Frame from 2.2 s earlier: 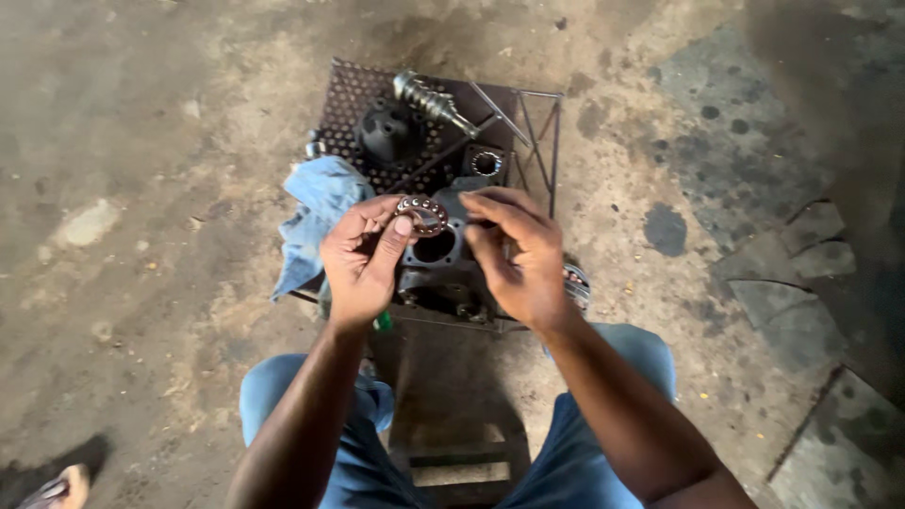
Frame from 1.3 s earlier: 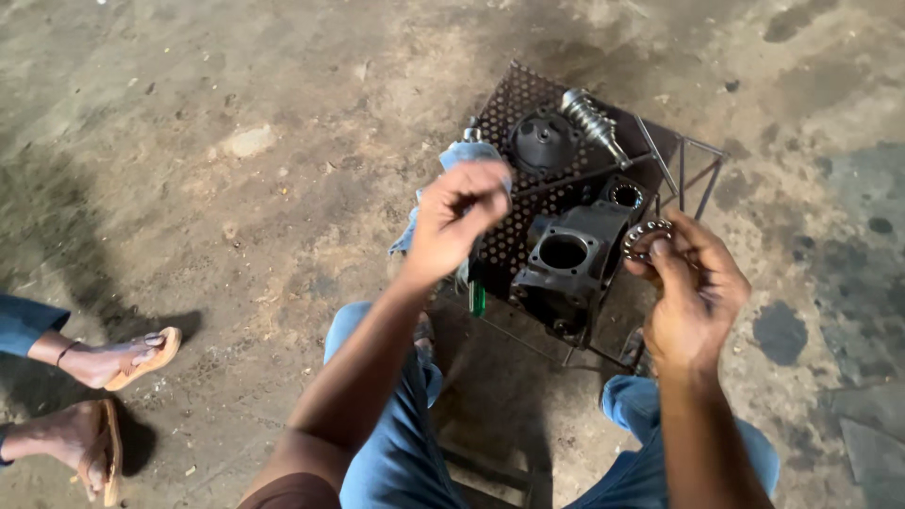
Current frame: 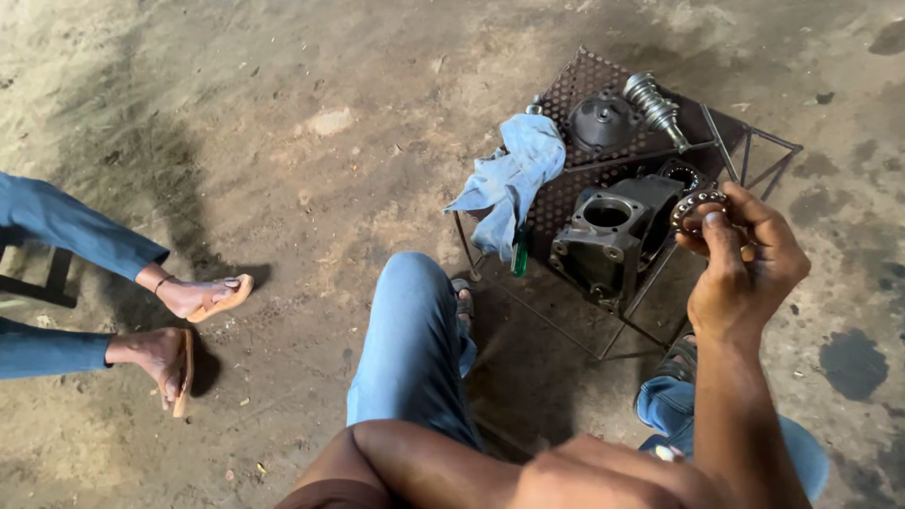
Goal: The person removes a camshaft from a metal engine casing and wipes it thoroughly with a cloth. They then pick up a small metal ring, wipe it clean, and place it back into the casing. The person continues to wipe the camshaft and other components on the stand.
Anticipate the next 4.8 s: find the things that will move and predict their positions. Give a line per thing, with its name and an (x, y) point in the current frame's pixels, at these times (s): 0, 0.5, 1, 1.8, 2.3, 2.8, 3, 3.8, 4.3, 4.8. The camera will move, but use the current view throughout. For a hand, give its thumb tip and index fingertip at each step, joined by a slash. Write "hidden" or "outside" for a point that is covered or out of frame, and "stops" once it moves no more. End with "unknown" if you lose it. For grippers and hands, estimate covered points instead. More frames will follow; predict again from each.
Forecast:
small ball bearing ring: (701, 213) (714, 206) (739, 199) hidden hidden hidden hidden hidden hidden hidden
left hand: outside outside (571, 434)/(588, 456) (567, 187)/(569, 178) (564, 188)/(562, 178) (564, 192)/(563, 181) (558, 225)/(574, 196) (548, 206)/(564, 188) (559, 206)/(566, 190) (559, 211)/(567, 197)
right hand: (718, 215)/(726, 189) (730, 211)/(742, 187) (740, 211)/(758, 190) (607, 258)/(600, 235) (612, 268)/(601, 230) (625, 279)/(613, 250) (617, 293)/(611, 262) (623, 301)/(623, 269) (631, 300)/(622, 278) (628, 302)/(614, 283)

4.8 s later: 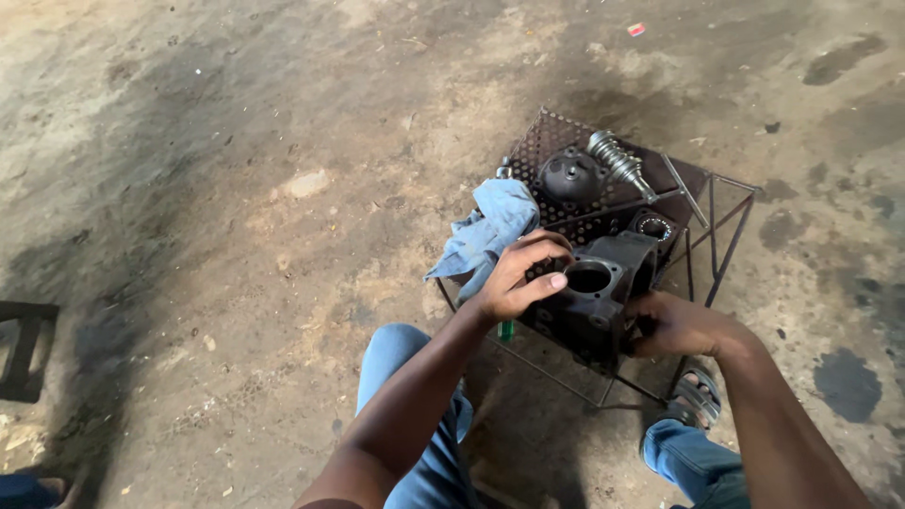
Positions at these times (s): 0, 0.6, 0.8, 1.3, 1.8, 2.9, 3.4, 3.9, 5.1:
dark metal engine casing: (598, 291) (598, 291) (598, 291) (598, 291) (587, 285) (658, 329) (667, 338) (645, 334) (650, 317)
left hand: (562, 280)/(567, 262) (554, 269)/(557, 257) (558, 275)/(557, 258) (563, 263)/(558, 232) (562, 239)/(571, 231) (605, 274)/(616, 253) (614, 294)/(606, 276) (599, 283)/(598, 275) (618, 274)/(616, 258)
right hand: (638, 353)/(620, 331) (645, 353)/(618, 312) (632, 361)/(611, 330) (663, 261)/(663, 237) (599, 295)/(618, 260) (743, 369)/(684, 303) (778, 304)/(720, 317) (748, 297)/(699, 310) (708, 301)/(691, 294)

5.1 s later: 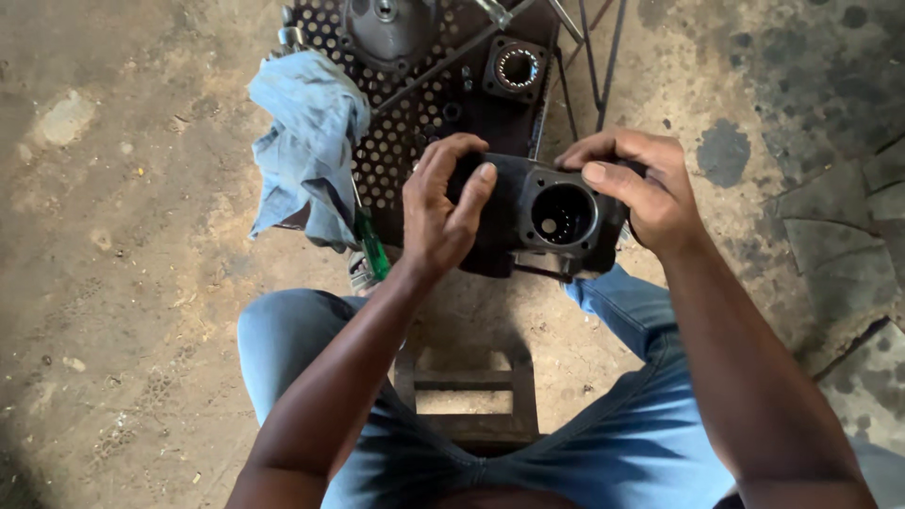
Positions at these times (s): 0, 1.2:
left hand: (485, 170)/(479, 145) (301, 137)/(311, 120)
right hand: (596, 175)/(576, 166) (647, 120)/(625, 100)

